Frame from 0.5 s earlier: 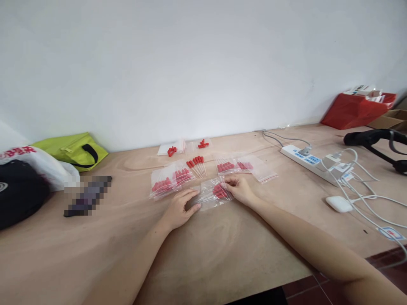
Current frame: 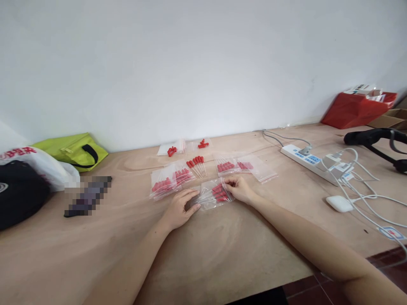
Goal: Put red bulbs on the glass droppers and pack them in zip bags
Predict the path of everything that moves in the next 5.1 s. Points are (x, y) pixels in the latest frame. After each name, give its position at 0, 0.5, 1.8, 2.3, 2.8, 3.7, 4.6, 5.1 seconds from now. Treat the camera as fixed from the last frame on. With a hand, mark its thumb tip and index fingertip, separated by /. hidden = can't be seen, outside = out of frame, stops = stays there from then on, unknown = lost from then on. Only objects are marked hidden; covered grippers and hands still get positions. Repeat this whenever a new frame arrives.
clear zip bag of red-bulb droppers: (214, 194) (214, 194) (214, 194) (214, 193) (214, 194) (217, 195) (235, 166) (235, 166)
glass dropper with red bulb: (203, 164) (203, 164) (238, 171) (235, 176) (219, 188) hidden hidden hidden
empty clear zip bag: (261, 169) (261, 169) (261, 169) (261, 169) (261, 169) (261, 169) (259, 167) (267, 144)
left hand: (199, 204)/(201, 193) (199, 205)/(203, 195) (198, 205)/(203, 194) (199, 205)/(202, 191) (199, 205)/(201, 192) (199, 206)/(203, 194) (198, 204)/(200, 192) (196, 200)/(197, 185)
right hand: (220, 186)/(217, 188) (224, 174)/(221, 173) (233, 174)/(244, 159) (233, 173)/(239, 168) (223, 185)/(224, 186) (220, 185)/(223, 187) (255, 167)/(264, 161) (255, 161)/(254, 161)

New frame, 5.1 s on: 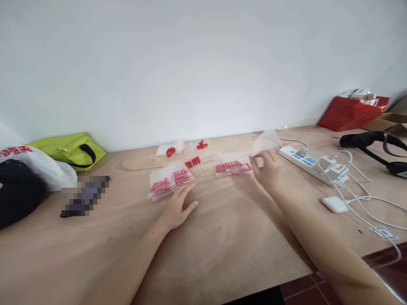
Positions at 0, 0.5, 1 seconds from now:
empty clear zip bag: (265, 146) (209, 201) (207, 203)
left hand: (195, 201)/(196, 186) (199, 208)/(203, 196) (200, 212)/(204, 200)

